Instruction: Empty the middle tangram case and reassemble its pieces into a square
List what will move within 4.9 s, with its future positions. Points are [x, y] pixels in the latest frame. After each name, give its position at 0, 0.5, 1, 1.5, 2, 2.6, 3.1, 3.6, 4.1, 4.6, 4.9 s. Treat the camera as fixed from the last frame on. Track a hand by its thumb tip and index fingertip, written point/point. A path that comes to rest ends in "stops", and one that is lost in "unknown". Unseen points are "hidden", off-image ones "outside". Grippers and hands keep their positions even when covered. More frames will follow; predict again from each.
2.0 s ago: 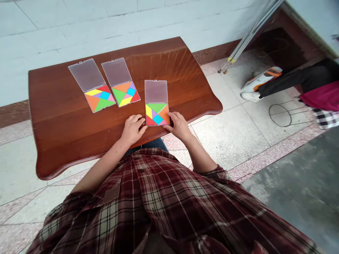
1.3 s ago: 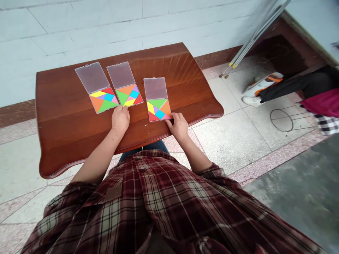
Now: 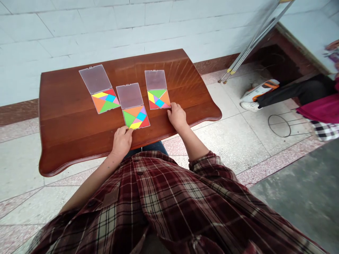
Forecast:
blue square piece: [141, 116] [143, 121] [142, 121] [143, 122] [152, 117] [159, 120] stops
small pink triangle piece: [137, 121] [138, 126] [138, 126] [138, 126] [138, 126] [139, 126] [139, 126] [158, 120] stops
yellow parallelogram piece: [136, 126] [137, 130] [136, 132] [136, 132] [136, 132] [136, 132] [136, 132] [136, 132] [137, 131] [155, 113] [166, 118]
red triangle piece: [146, 123] [146, 128] [143, 129] [140, 131] stops
left hand: [130, 134]/[133, 131] [130, 137]/[134, 136] [140, 135]/[132, 123] [140, 135]/[131, 122] [140, 135]/[131, 121] [139, 135]/[133, 122] [141, 135]/[133, 121] [140, 135]/[132, 122] [140, 135]/[132, 121] stops
right hand: [169, 111]/[170, 107] [151, 124]/[148, 122] [144, 125]/[145, 119] [145, 123]/[145, 119] [154, 116]/[154, 116] [139, 129]/[137, 123] [141, 127]/[141, 128] [162, 119]/[163, 119] [141, 132]/[136, 127] [159, 116]/[158, 117] [168, 118]/[167, 117]

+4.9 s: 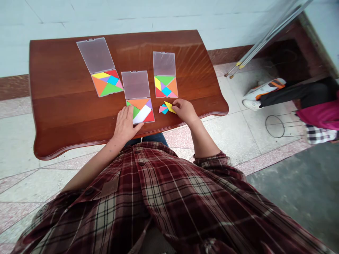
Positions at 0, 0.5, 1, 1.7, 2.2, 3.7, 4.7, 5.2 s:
large green triangle piece: [134, 110] [134, 110] [134, 110] [136, 112] [135, 111] [171, 101] [177, 105] [177, 105]
right hand: [172, 108]/[171, 107] [141, 110]/[137, 101] unknown

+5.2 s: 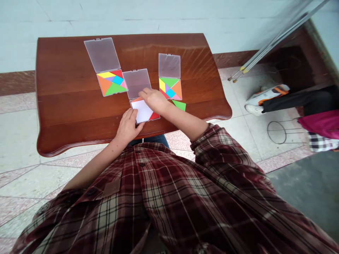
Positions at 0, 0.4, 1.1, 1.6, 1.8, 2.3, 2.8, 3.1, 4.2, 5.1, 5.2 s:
large orange triangle piece: [139, 99] [182, 92] [189, 106] stops
small purple triangle piece: [153, 101] [153, 101] [153, 102] [151, 103] [147, 104] [141, 106] [138, 107] [139, 107] [176, 96] [190, 104] [190, 104]
right hand: [146, 97]/[141, 99] [189, 93]/[188, 91] [156, 104]/[154, 102] [152, 105]/[150, 101] [150, 108]/[147, 102] [145, 107]/[142, 102] [140, 108]/[137, 105] [141, 107]/[139, 104] [177, 98]/[175, 95] [166, 111]/[161, 109] [159, 115]/[153, 112]

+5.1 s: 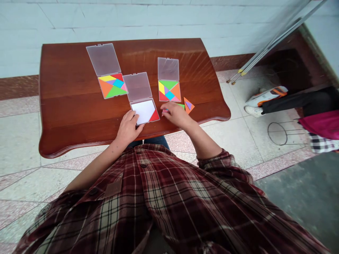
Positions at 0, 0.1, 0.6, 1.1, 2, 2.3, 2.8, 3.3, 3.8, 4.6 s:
red triangle piece: [155, 116] [154, 118] [152, 117] [151, 115] [147, 111] [144, 108] [137, 109] [136, 106] [135, 108] [134, 102]
right hand: [166, 112]/[161, 110] [159, 116]/[154, 114] [156, 116]/[153, 115] [154, 117]/[150, 112] [148, 115]/[149, 109] [140, 112]/[144, 105] [141, 111]/[138, 108] [142, 109]/[140, 103] [139, 108]/[136, 104] [148, 107]/[144, 104]

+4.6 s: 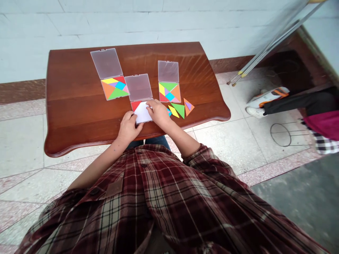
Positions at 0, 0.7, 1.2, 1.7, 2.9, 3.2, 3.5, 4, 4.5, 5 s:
large orange triangle piece: [188, 109] [188, 109] [188, 109] [188, 109] [188, 109] [188, 105] [188, 106] [190, 107] [192, 106] [187, 101]
small purple triangle piece: [189, 106] [189, 106] [189, 106] [190, 105] [196, 96] stops
left hand: [142, 123]/[139, 119] [139, 118]/[138, 111] [138, 118]/[137, 111] [138, 122]/[136, 115] [139, 124]/[139, 117] stops
right hand: [149, 108]/[145, 106] [155, 121]/[152, 121] [154, 122]/[150, 122] [186, 109]/[189, 104] [194, 102]/[195, 99] [189, 109]/[192, 104] [187, 112]/[193, 106] [188, 111]/[194, 108] [193, 104]/[196, 105] [189, 101]/[191, 103]

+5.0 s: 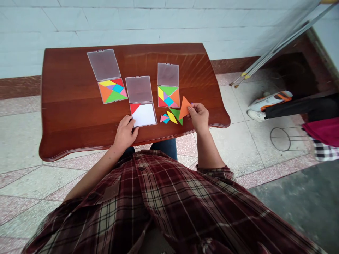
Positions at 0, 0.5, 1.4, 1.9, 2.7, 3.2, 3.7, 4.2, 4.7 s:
large orange triangle piece: [185, 108] [169, 114] [154, 113] [153, 112] [149, 109] [148, 113] [151, 113] stops
right hand: [187, 106]/[190, 108] [172, 112]/[174, 112] [155, 109]/[159, 109] [156, 109]/[156, 107] [146, 114]/[145, 113] [147, 114]/[148, 110] [155, 110]/[154, 106] [186, 112]/[184, 110] [179, 118]/[181, 110]

